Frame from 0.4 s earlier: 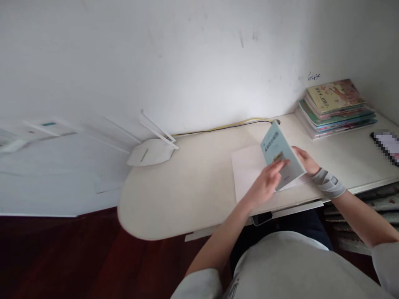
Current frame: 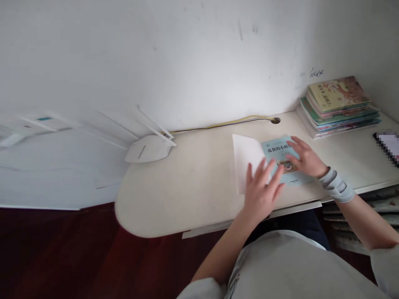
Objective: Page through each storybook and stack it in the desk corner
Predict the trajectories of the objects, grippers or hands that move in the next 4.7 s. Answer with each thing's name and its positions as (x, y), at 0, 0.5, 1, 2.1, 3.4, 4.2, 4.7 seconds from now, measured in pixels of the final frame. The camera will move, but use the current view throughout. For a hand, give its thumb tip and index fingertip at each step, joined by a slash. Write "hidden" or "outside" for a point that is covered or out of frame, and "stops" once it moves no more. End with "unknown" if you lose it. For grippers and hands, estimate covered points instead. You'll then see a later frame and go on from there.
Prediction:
light blue illustrated storybook: (274, 163) (284, 161) (286, 162) (279, 164) (280, 165) (277, 165) (273, 164)
left hand: (278, 186)/(276, 168) (288, 193)/(283, 174) (280, 191)/(272, 172) (255, 186)/(238, 172) (246, 182)/(243, 175) (248, 170)/(244, 161) (246, 171)/(243, 162)
right hand: (289, 157)/(287, 144) (303, 143)/(295, 142) (295, 156)/(296, 143) (257, 163)/(254, 160) (261, 165)/(260, 158) (251, 163)/(250, 155) (263, 194)/(255, 179)

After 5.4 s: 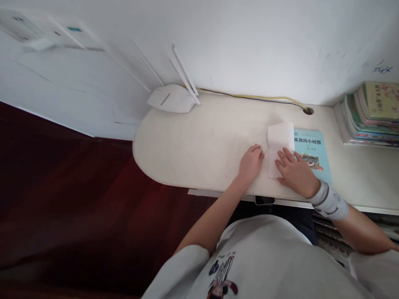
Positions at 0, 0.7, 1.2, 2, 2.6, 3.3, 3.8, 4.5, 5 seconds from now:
light blue illustrated storybook: (299, 154) (301, 155) (296, 154) (294, 156) (292, 156) (286, 155) (287, 157) (287, 158) (288, 161)
left hand: (262, 154)/(264, 154) (259, 150)/(261, 153) (285, 171)/(282, 156) (279, 176)/(284, 163) (286, 177)/(292, 165) (279, 180)/(284, 168) (228, 138)/(225, 139) (269, 126)/(264, 130) (255, 109)/(261, 135)
right hand: (281, 175)/(276, 162) (276, 174)/(274, 160) (284, 131)/(282, 122) (276, 141)/(278, 125) (275, 144)/(275, 128) (269, 146)/(272, 131) (290, 138)/(289, 130) (308, 164)/(311, 151) (302, 164)/(301, 144)

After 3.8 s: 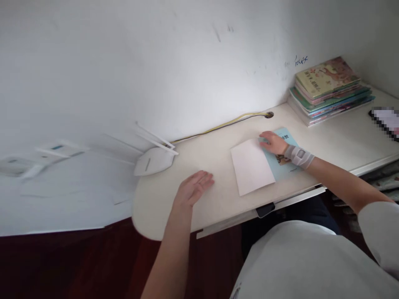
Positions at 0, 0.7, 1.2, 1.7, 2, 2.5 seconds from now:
left hand: (206, 172)/(204, 173) (239, 143)/(237, 148) (213, 138)/(233, 154) (273, 159)/(268, 137) (272, 154)/(266, 136) (242, 152)/(244, 155)
right hand: (260, 143)/(258, 137) (287, 157)/(285, 145) (281, 160)/(274, 144) (302, 118)/(296, 118) (293, 159)/(299, 136) (286, 147)/(286, 138)

